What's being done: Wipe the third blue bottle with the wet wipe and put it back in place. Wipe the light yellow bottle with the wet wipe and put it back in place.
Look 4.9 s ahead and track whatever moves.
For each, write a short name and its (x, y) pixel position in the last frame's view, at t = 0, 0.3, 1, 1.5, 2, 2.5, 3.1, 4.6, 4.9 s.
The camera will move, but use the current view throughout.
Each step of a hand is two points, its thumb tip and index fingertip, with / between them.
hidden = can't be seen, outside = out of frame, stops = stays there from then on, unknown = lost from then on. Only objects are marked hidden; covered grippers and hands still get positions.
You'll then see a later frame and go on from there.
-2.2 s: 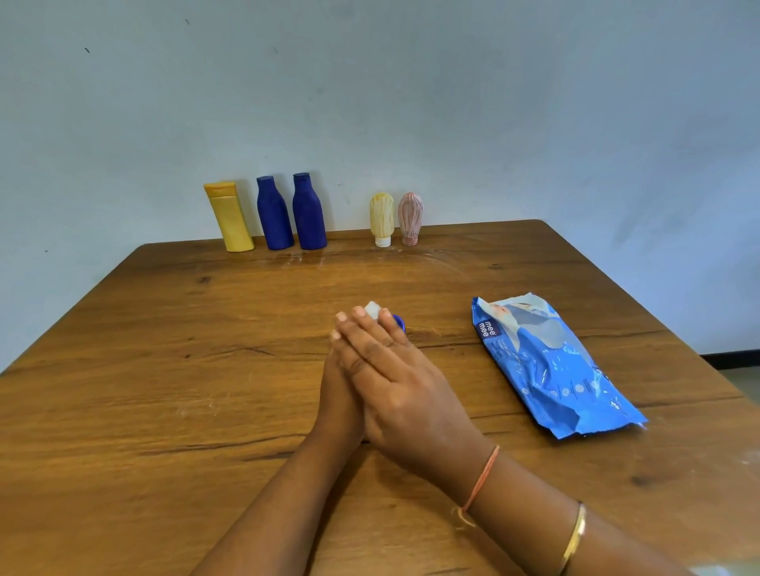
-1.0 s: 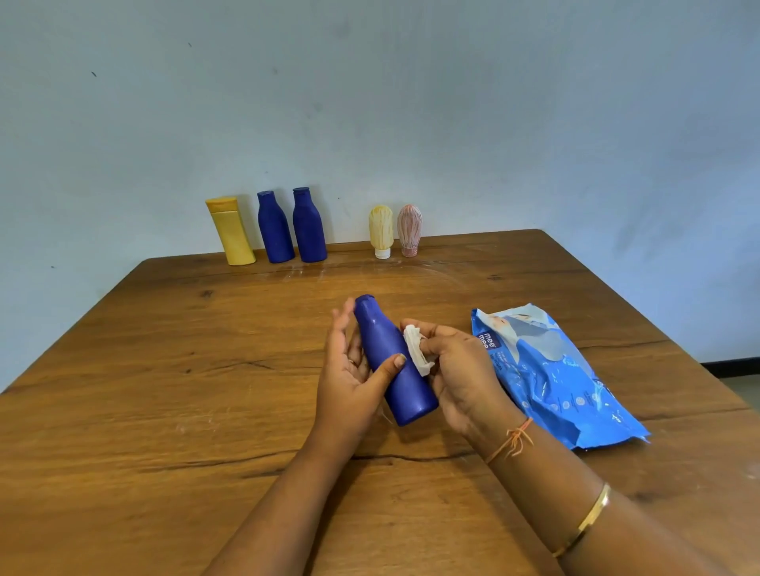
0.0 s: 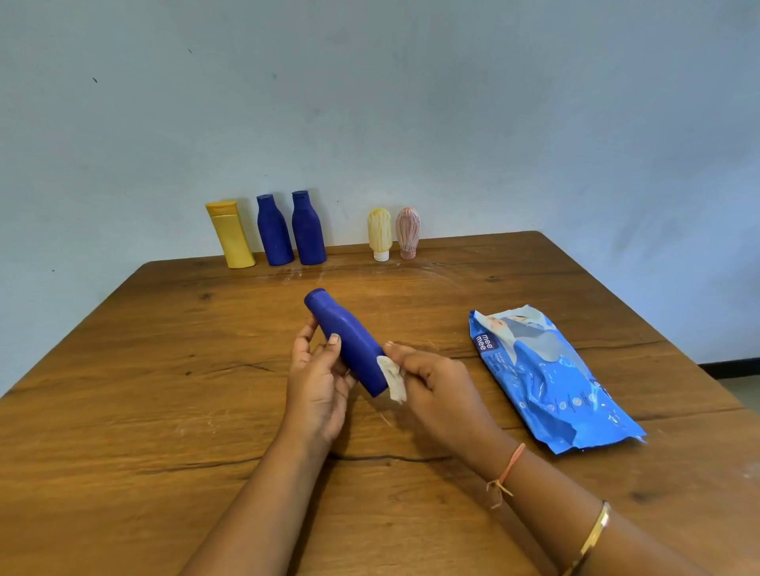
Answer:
slim blue bottle: (349, 343) (336, 352) (343, 286) (341, 239) (342, 226) stops
white wet wipe: (392, 378) (371, 392) (420, 328) (411, 300) (407, 301) (407, 300) (409, 298) (414, 319) (363, 314)
light yellow bottle with white cap: (380, 234) (380, 234) (380, 234) (380, 234) (380, 234) (380, 234) (380, 234) (372, 342) (372, 346)
left hand: (338, 336)/(322, 314) (343, 331)/(347, 324) (352, 287)/(333, 261) (342, 240)/(332, 224) (342, 227)/(331, 210) (342, 238)/(332, 215) (380, 250)/(347, 235) (359, 355)/(345, 340) (357, 363)/(349, 347)
right hand: (401, 367)/(382, 337) (378, 377)/(349, 360) (437, 329)/(417, 316) (426, 298)/(415, 287) (421, 297)/(411, 288) (421, 297)/(410, 289) (423, 297)/(412, 288) (420, 310)/(409, 295) (359, 349)/(345, 311)

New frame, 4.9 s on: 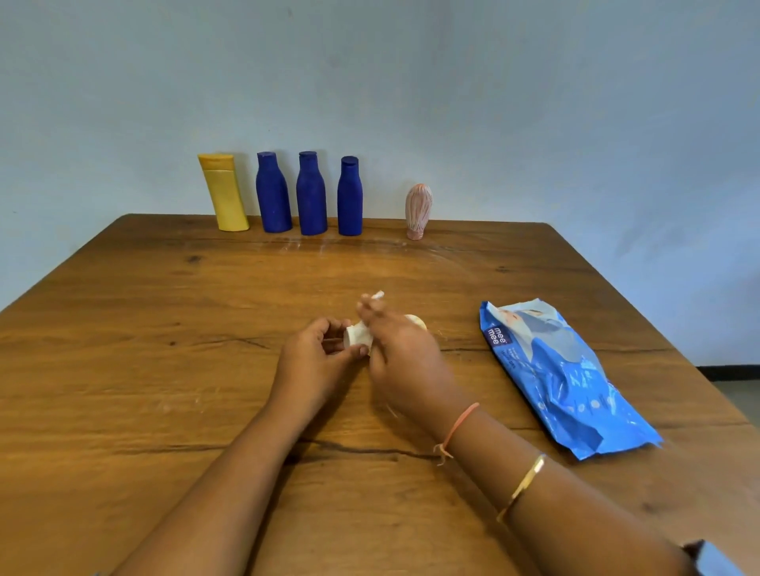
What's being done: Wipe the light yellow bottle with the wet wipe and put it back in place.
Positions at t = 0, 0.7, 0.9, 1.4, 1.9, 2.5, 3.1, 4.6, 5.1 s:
white wet wipe: (376, 297) hidden hidden hidden hidden (407, 317) (411, 315) (405, 315) (409, 325)
light yellow bottle with white cap: (382, 331) (378, 338) (399, 331) (395, 331) (386, 337) (387, 337) (388, 335) (389, 334) (402, 328)
left hand: (363, 348)/(356, 330) (369, 355)/(358, 334) (364, 351)/(357, 337) (368, 355)/(359, 339) (374, 358)/(361, 335) (376, 361)/(362, 337) (379, 357)/(355, 316) (380, 348)/(370, 322) (370, 345)/(370, 324)
right hand: (370, 334)/(357, 291) (384, 340)/(382, 291) (367, 348)/(349, 301) (374, 343)/(365, 293) (407, 332)/(402, 287) (415, 325)/(405, 286) (419, 323)/(407, 288) (411, 314)/(412, 293) (368, 343)/(350, 311)

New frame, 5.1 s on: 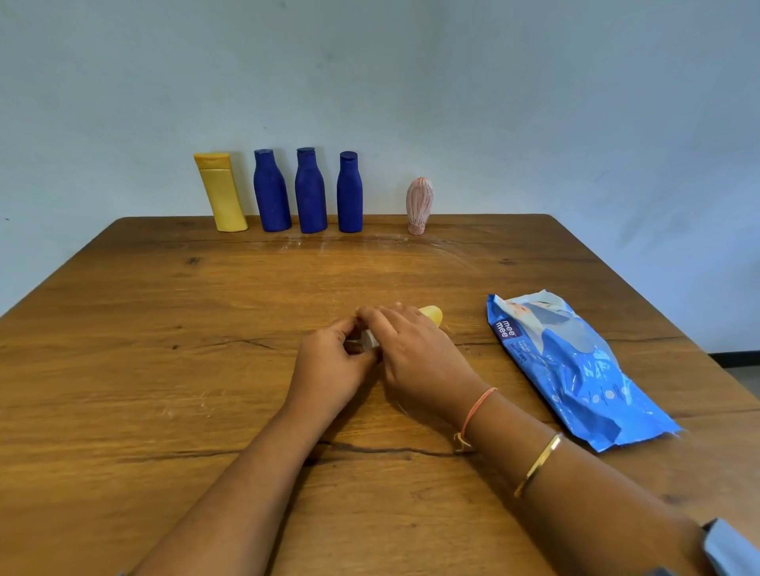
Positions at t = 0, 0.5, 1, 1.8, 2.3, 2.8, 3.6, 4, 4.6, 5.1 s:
white wet wipe: (417, 320) (422, 329) (426, 338) (400, 361) (437, 328) (407, 320) (407, 325) hidden hidden hidden
light yellow bottle with white cap: (410, 323) (399, 331) (401, 339) (389, 343) (404, 343) (402, 346) (403, 344) (389, 346) (407, 339) (399, 342)
left hand: (379, 342)/(377, 321) (391, 349)/(379, 316) (382, 357)/(383, 328) (384, 363)/(366, 325) (387, 364)/(372, 329) (392, 365)/(376, 328) (390, 363)/(375, 330) (386, 360)/(374, 323) (383, 355)/(369, 327) (386, 349)/(373, 325)
right hand: (376, 339)/(357, 308) (416, 329)/(410, 291) (425, 339)/(416, 304) (404, 351)/(387, 305) (448, 320)/(425, 301) (412, 300)/(392, 296) (427, 344)/(407, 311) (396, 349)/(372, 301) (383, 350)/(366, 302) (420, 347)/(411, 300)

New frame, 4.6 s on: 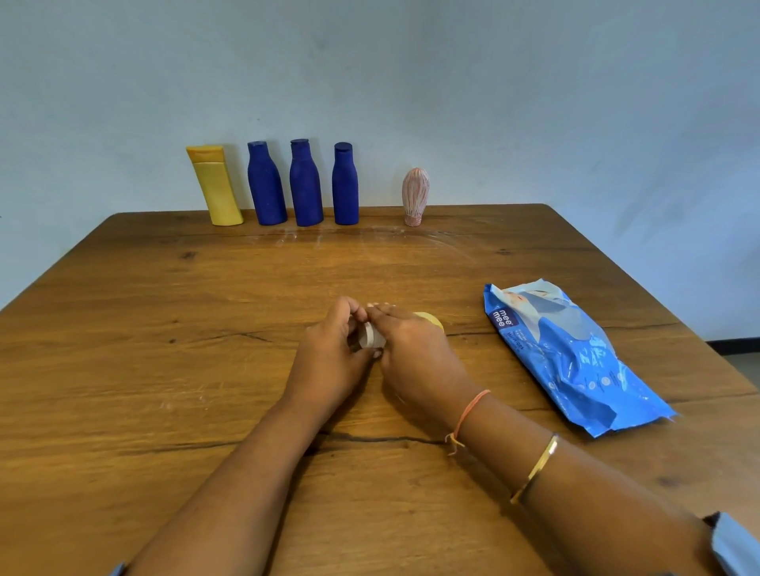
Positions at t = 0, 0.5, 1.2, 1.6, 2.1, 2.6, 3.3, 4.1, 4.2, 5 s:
white wet wipe: hidden hidden (427, 304) (392, 315) (417, 316) hidden hidden hidden hidden hidden
light yellow bottle with white cap: (404, 329) (396, 332) (408, 330) (398, 331) (400, 332) (387, 328) (394, 336) (404, 331) (400, 336) (400, 329)
left hand: (380, 345)/(366, 318) (383, 340)/(369, 316) (396, 352)/(385, 327) (389, 350)/(383, 322) (388, 349)/(379, 312) (389, 342)/(383, 311) (382, 351)/(386, 321) (385, 347)/(365, 304) (388, 350)/(364, 301) (383, 345)/(379, 292)
right hand: (379, 340)/(362, 293) (417, 337)/(408, 290) (441, 320)/(431, 282) (397, 335)/(386, 288) (423, 330)/(417, 291) (399, 344)/(384, 295) (408, 342)/(389, 298) (389, 345)/(371, 300) (422, 338)/(410, 295) (418, 330)/(409, 292)

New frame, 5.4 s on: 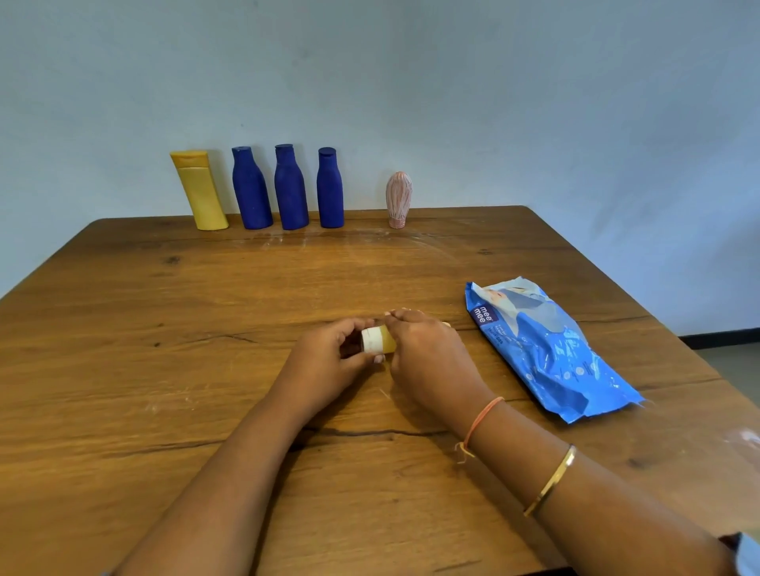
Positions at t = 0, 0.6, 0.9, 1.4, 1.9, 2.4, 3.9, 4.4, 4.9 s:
white wet wipe: hidden hidden hidden hidden (417, 288) (420, 284) (380, 289) (392, 291) (402, 294)
light yellow bottle with white cap: (387, 338) (404, 344) (398, 342) (396, 350) (394, 321) (399, 306) (365, 274) (368, 313) (349, 304)
left hand: (381, 359)/(382, 322) (376, 358)/(372, 344) (375, 360)/(376, 333) (375, 348)/(386, 338) (385, 348)/(364, 328) (382, 338)/(360, 324) (365, 308)/(374, 311) (397, 343)/(369, 298) (367, 316)/(340, 289)
right hand: (382, 343)/(376, 301) (372, 341)/(360, 319) (418, 336)/(403, 313) (390, 321)/(370, 320) (439, 293)/(429, 263) (444, 290)/(423, 269) (371, 300)/(380, 258) (383, 295)/(368, 288) (412, 283)/(399, 267)

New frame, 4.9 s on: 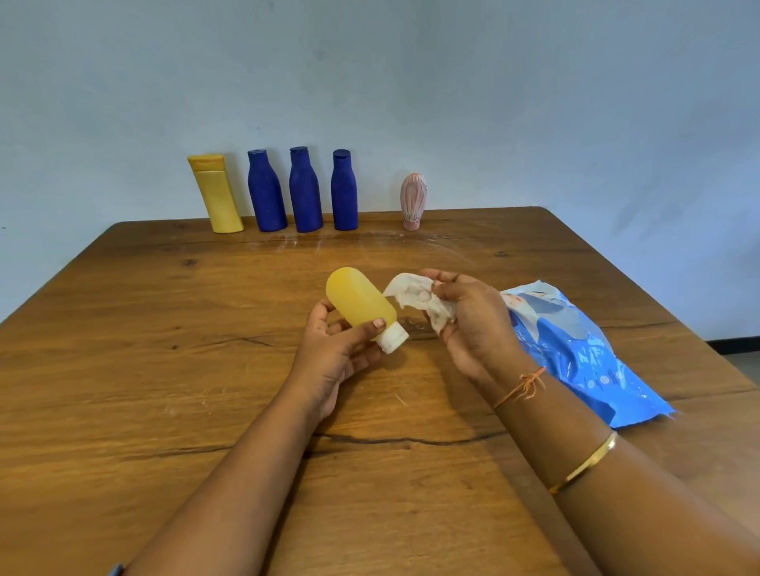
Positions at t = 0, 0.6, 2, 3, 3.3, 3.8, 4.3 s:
white wet wipe: (419, 298) (386, 338) hidden (405, 324) (393, 292) (381, 295) (373, 297)
light yellow bottle with white cap: (365, 308) (358, 303) (382, 327) (355, 304) (358, 308) (356, 313) (349, 310)
left hand: (383, 320)/(355, 292) (368, 308)/(354, 287) (386, 338)/(379, 298) (354, 303)/(342, 291) (361, 306)/(352, 293) (366, 308)/(357, 292) (364, 306)/(354, 287)
right hand: (429, 287)/(416, 271) (379, 336)/(387, 309) (411, 342)/(410, 314) (405, 299)/(395, 272) (402, 286)/(395, 248) (397, 286)/(380, 257) (397, 288)/(379, 263)

